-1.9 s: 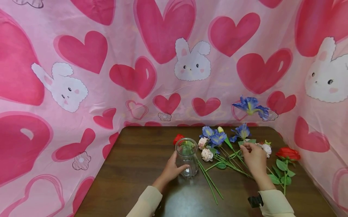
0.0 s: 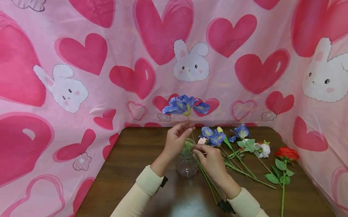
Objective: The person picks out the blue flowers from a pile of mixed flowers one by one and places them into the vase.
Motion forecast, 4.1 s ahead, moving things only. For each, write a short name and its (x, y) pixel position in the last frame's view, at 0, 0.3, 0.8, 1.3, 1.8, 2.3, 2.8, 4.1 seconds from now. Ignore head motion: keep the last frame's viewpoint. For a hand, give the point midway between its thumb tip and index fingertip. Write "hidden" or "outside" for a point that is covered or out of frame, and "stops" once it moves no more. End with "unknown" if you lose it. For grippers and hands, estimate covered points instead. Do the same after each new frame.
blue iris flower: (186, 108) (184, 110) (183, 110) (170, 102) (162, 107) (163, 118) (165, 124) (175, 128)
left hand: (192, 127) (190, 127) (189, 127) (178, 117) (171, 120) (172, 130) (173, 135) (180, 140)
right hand: (194, 151) (193, 152) (192, 153) (196, 149) (194, 154) (191, 157) stops

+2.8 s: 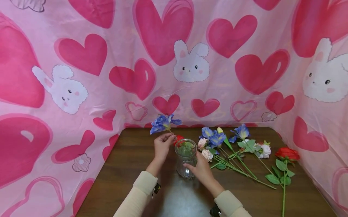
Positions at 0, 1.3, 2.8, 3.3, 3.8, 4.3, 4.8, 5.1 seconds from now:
blue iris flower: (165, 125) (175, 128) (188, 140) (191, 144) stops
left hand: (174, 136) (181, 141) (178, 144) (179, 152) (183, 156) stops
right hand: (189, 158) (189, 158) (189, 157) (188, 160) (188, 160) (188, 160) (189, 160) (199, 161)

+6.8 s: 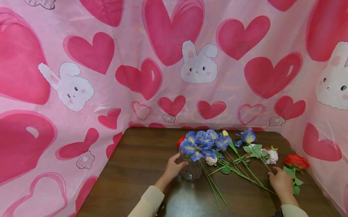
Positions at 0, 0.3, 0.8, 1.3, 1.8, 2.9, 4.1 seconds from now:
blue iris flower: (247, 137) (247, 137) (247, 137) (247, 136) (251, 128) (234, 108) (194, 105)
left hand: (188, 158) (188, 159) (188, 159) (188, 158) (188, 159) (188, 159) (174, 138)
right hand: (274, 173) (273, 176) (273, 177) (274, 175) (272, 170) (245, 155) (209, 157)

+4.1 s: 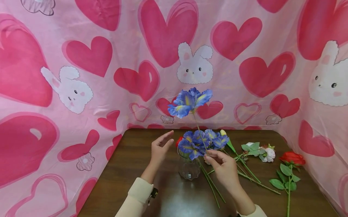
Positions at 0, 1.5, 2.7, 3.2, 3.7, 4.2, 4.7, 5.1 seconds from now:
blue iris flower: (190, 104) (163, 120) (146, 113) (157, 119) (167, 127) (171, 130) (179, 131) (181, 131)
left hand: (172, 137) (174, 134) (158, 124) (167, 131) (175, 139) (178, 144) stops
right hand: (206, 155) (187, 169) (191, 162) stops

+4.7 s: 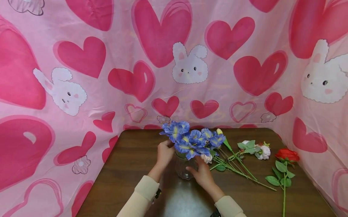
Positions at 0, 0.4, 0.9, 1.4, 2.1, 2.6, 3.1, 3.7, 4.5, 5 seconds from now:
left hand: (176, 146) (177, 146) (177, 146) (176, 146) (177, 152) (182, 157) stops
right hand: (190, 163) (191, 162) (190, 162) (190, 162) (190, 162) (190, 161) (190, 161) (190, 162) (215, 155) (232, 160)

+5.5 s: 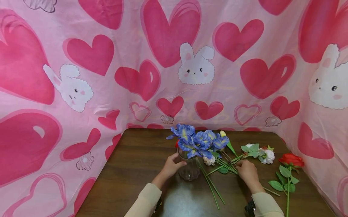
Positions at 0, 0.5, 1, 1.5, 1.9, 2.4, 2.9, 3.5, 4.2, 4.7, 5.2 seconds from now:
blue iris flower: (220, 143) (220, 143) (221, 142) (222, 141) (226, 136) (231, 127) (231, 122) (221, 120) (201, 125) (181, 130) (174, 133)
left hand: (187, 159) (187, 159) (187, 159) (187, 159) (187, 159) (187, 160) (187, 160) (187, 159) (175, 151) stops
right hand: (239, 167) (240, 170) (241, 172) (241, 170) (241, 165) (236, 156) (230, 154) (220, 154) (203, 159) (191, 164) (187, 167)

